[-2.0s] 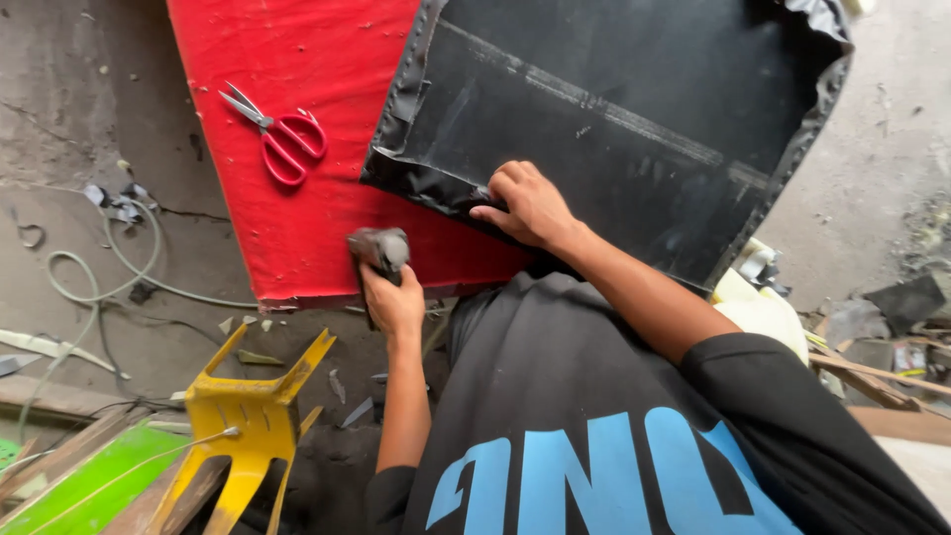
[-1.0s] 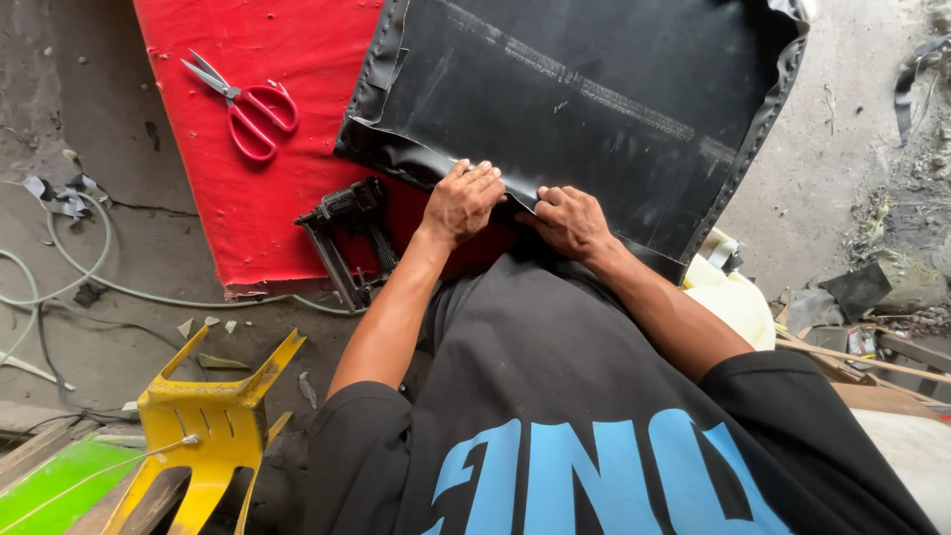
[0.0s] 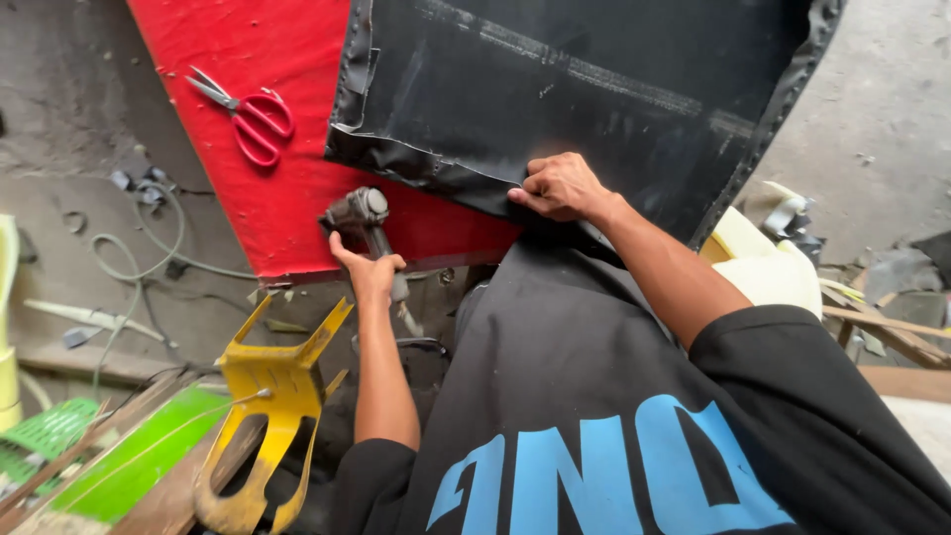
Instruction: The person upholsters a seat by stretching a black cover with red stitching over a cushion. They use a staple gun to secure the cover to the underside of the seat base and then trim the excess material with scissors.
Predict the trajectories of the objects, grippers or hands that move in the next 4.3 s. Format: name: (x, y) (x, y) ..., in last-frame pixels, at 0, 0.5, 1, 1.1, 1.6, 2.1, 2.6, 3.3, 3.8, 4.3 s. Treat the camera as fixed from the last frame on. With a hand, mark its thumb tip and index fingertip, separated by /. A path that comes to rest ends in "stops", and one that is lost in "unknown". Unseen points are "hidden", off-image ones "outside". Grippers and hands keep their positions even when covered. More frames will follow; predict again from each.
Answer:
black seat cushion with red stitching: (580, 74) (588, 83) (583, 85) (581, 83) (577, 84) (597, 101) (600, 95) (593, 97) (593, 82) (582, 89)
pneumatic staple gun: (361, 226) (483, 280) (496, 263) (510, 261) (540, 271) (548, 293) (569, 273) (595, 290) (523, 323) (438, 277)
left hand: (403, 260)/(340, 231) (491, 319)/(484, 320) (501, 303)/(498, 302) (508, 306)/(505, 303) (536, 312)/(537, 296) (553, 323)/(532, 291) (570, 313)/(570, 303) (596, 326)/(591, 312) (528, 360)/(513, 331) (451, 316)/(447, 305)
right hand: (511, 198)/(549, 198) (515, 195)/(547, 201) (512, 196)/(546, 201) (512, 197)/(546, 200) (512, 195)/(547, 199) (572, 245)/(599, 227) (579, 229)/(607, 216) (578, 225)/(602, 215) (495, 217)/(507, 189) (462, 184)/(494, 184)

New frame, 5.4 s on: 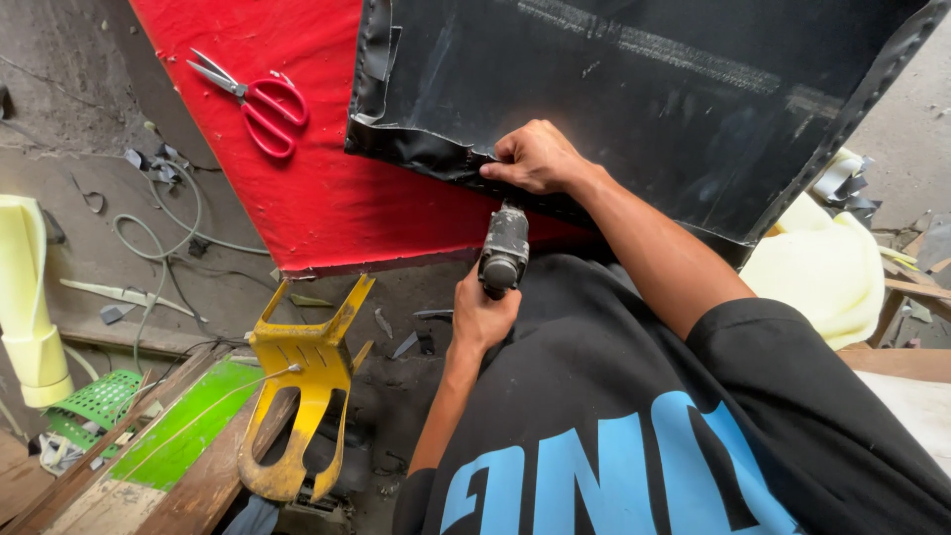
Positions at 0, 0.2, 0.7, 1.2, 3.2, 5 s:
black seat cushion with red stitching: (632, 62) (633, 58) (641, 44) (618, 37) outside (782, 165)
pneumatic staple gun: (504, 250) (513, 252) (464, 265) (374, 214) hidden (227, 360)
left hand: (504, 292)/(508, 274) (514, 293)/(519, 271) (472, 303)/(457, 282) (418, 227)/(366, 212) unknown
right hand: (486, 172)/(516, 173) (486, 172)/(517, 173) (484, 170)/(515, 170) (455, 177)/(474, 146) unknown

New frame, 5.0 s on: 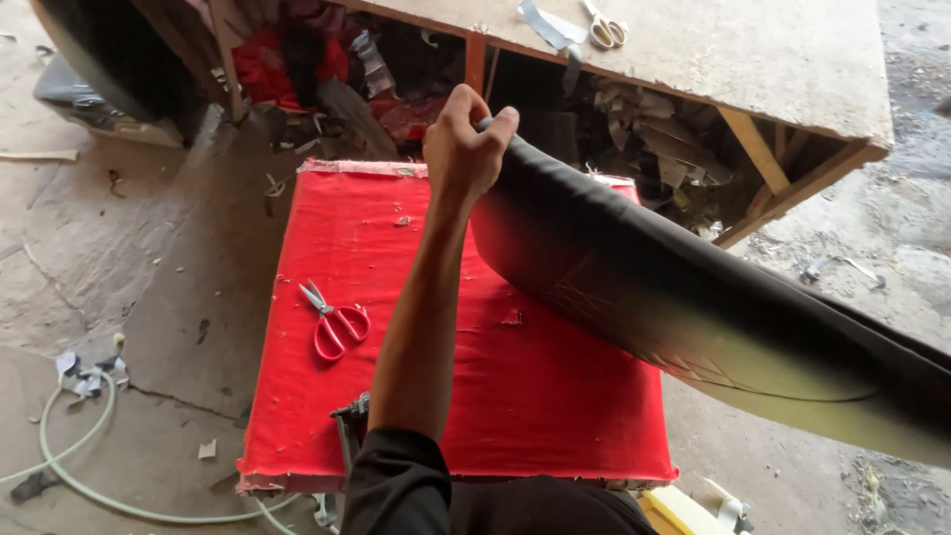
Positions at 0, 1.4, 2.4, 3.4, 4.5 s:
black seat cushion with red stitching: (706, 312) (635, 314) (709, 318) (692, 338) (585, 404)
left hand: (505, 112)/(480, 130) (474, 146)/(470, 160) (583, 191)/(575, 115) (559, 135)/(527, 159) (382, 339)/(375, 343)

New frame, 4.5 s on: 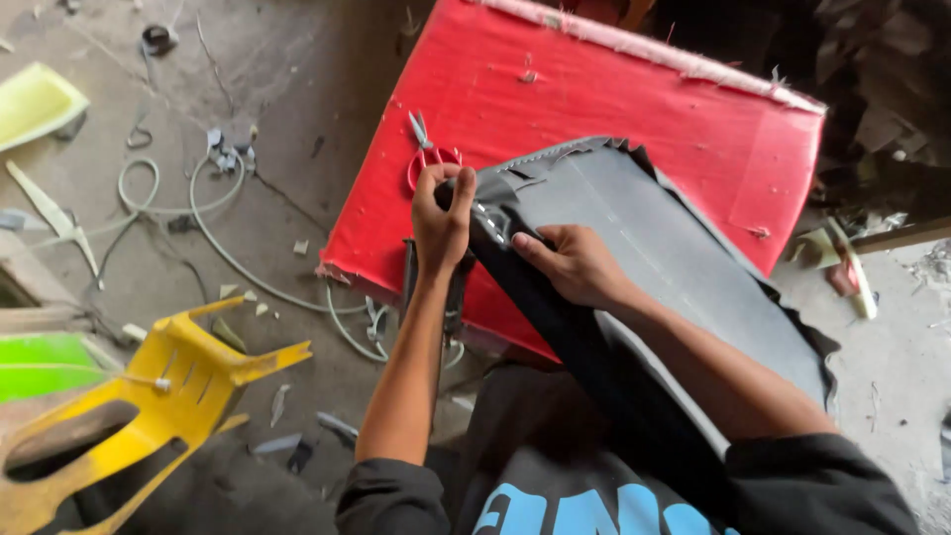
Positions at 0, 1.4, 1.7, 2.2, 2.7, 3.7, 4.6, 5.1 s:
black seat cushion with red stitching: (646, 305) (676, 276) (669, 284) (662, 285) (666, 287) (665, 278) (901, 207) outside
pneumatic staple gun: (423, 282) (421, 333) (488, 326) (505, 315) (488, 296) (441, 233) stops
left hand: (469, 161)/(461, 168) (431, 364)/(427, 370) (481, 359)/(482, 343) (492, 346)/(492, 339) (470, 337)/(467, 336) (478, 227)/(466, 218) (925, 261)/(938, 199) outside
right hand: (518, 239)/(541, 270) (526, 287)/(546, 299) (527, 284)/(545, 300) (526, 285)/(543, 301) (526, 283)/(543, 299) (731, 497)/(720, 484) outside outside/(943, 413)

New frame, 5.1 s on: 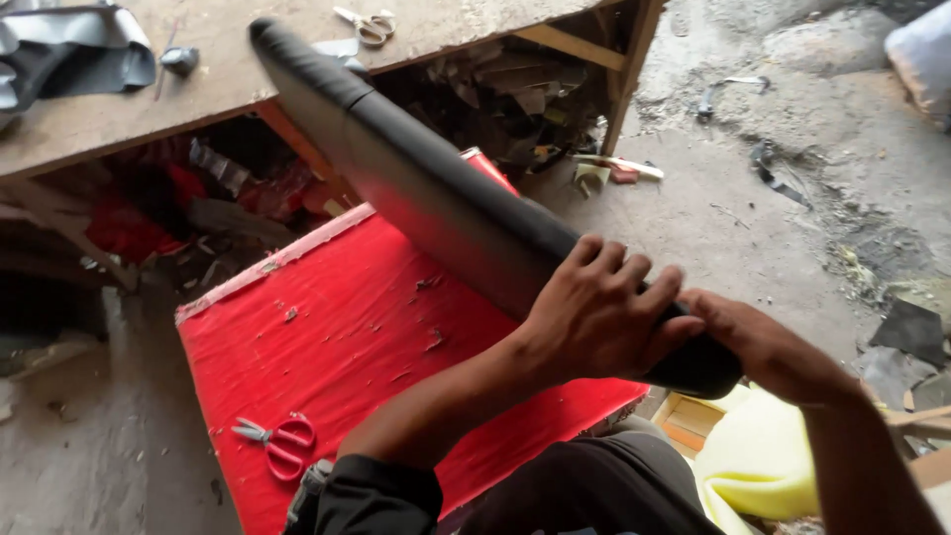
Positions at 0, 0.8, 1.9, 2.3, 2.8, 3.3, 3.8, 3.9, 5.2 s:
black seat cushion with red stitching: (475, 208) (488, 197) (401, 283) (438, 284) (448, 281) (438, 289) (434, 285) (434, 283) (434, 297)
pneumatic staple gun: (309, 498) (309, 498) (309, 498) (309, 498) (328, 498) (440, 439) (457, 420) (465, 420) (509, 447)
left hand: (700, 322)/(674, 269) (669, 378)/(648, 288) (412, 371)/(429, 339) (399, 473)/(371, 487) (365, 512)/(317, 523) (450, 495)/(441, 492) (460, 470)/(455, 472) (465, 469)/(459, 472) (513, 487)/(506, 487)
right hand: (688, 291)/(649, 314) (637, 292)/(654, 324) (446, 386)/(463, 389) (484, 399)/(499, 401) (483, 394)/(497, 392) stops

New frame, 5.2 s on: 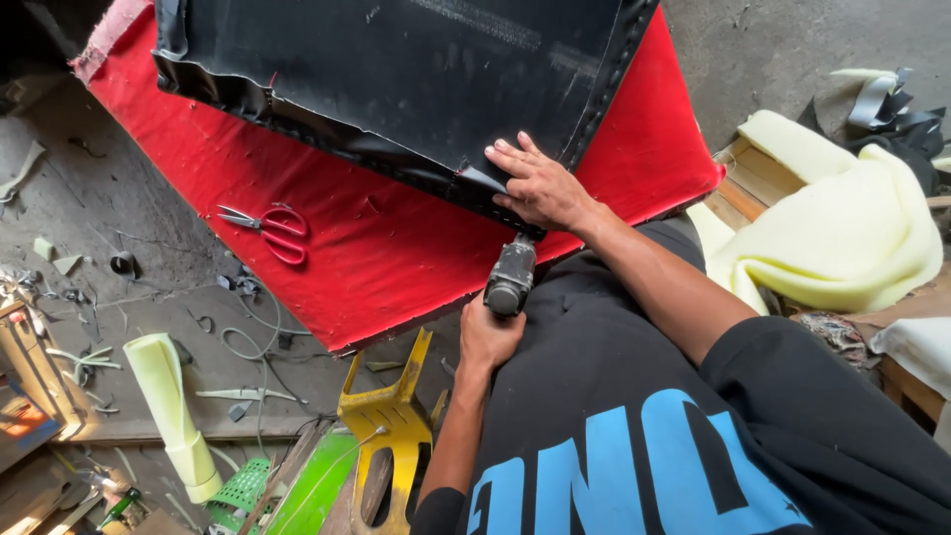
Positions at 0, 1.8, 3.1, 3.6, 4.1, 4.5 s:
black seat cushion with red stitching: (409, 52) outside hidden (296, 209) (449, 35) (451, 33)
pneumatic staple gun: (511, 276) (390, 283) stops
left hand: (513, 311)/(507, 306) (467, 185)/(441, 190) unknown
right hand: (489, 196)/(506, 189) outside outside outside outside outside

